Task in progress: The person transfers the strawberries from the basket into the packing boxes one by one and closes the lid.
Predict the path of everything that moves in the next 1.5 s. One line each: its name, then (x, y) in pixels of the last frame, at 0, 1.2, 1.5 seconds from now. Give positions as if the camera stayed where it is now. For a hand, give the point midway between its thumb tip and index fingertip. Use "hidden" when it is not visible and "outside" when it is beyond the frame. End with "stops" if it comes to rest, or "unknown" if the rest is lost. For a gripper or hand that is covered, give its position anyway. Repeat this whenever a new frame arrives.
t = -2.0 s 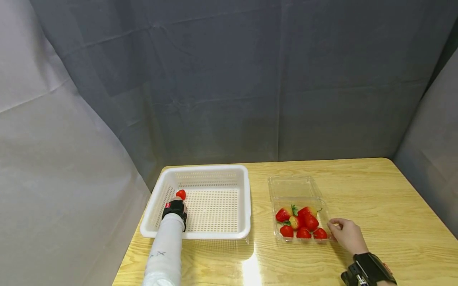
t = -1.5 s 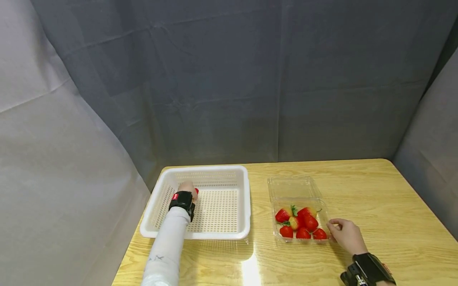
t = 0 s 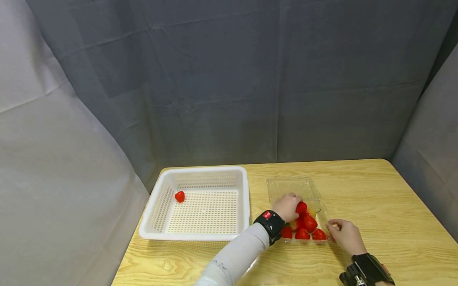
left hand: (304, 206) (297, 196) (259, 165)

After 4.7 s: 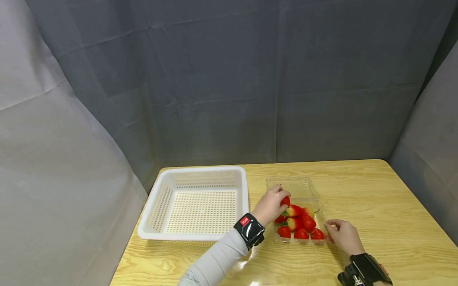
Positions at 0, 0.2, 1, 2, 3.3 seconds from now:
small red strawberry: (285, 202) (287, 211) (283, 220) stops
left hand: (293, 198) (295, 208) (290, 218) (278, 218) (278, 220)

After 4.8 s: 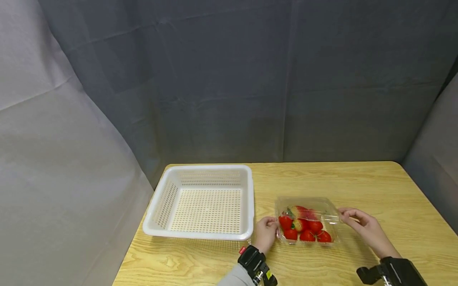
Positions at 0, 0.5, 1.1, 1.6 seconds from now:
left hand: (283, 219) (284, 221) (287, 230) (287, 230)
right hand: (344, 213) (343, 226) (341, 231) (340, 233)

